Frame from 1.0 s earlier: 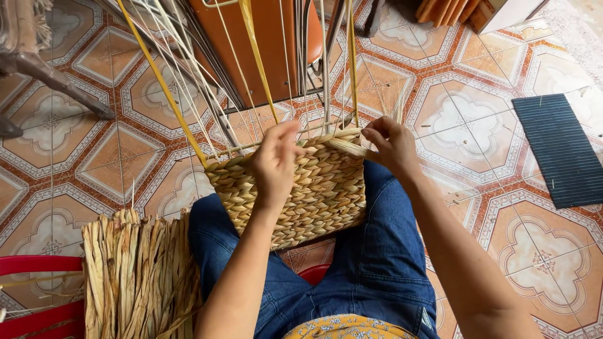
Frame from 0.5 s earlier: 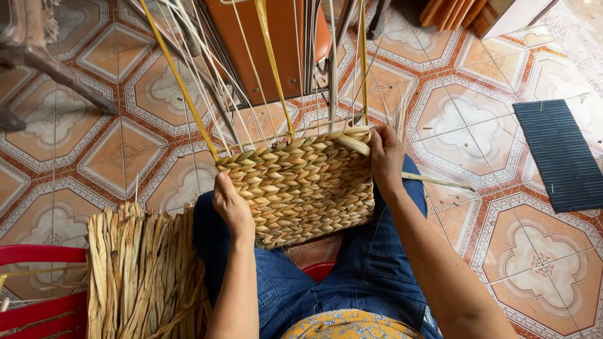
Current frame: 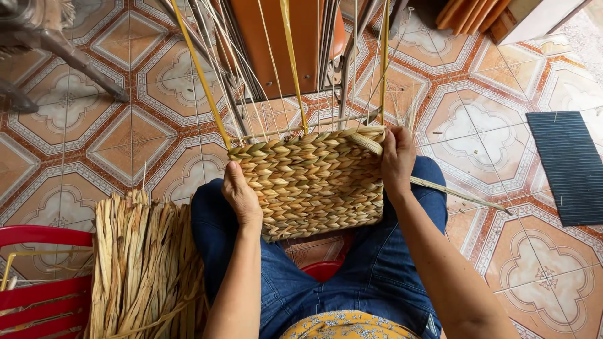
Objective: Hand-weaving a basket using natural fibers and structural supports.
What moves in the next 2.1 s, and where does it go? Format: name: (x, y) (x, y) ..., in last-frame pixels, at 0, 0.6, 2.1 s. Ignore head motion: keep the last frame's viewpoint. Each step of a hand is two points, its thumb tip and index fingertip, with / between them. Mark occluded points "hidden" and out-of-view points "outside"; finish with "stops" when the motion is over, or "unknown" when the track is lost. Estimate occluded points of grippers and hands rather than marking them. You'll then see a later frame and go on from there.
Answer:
pale fiber weaving strand: (379, 130) (379, 120) (397, 141)
left hand: (230, 164)/(246, 159) (228, 162)/(240, 153) (244, 169)/(232, 161)
right hand: (388, 131)/(384, 136) (389, 122)/(385, 126) (410, 145)/(417, 146)

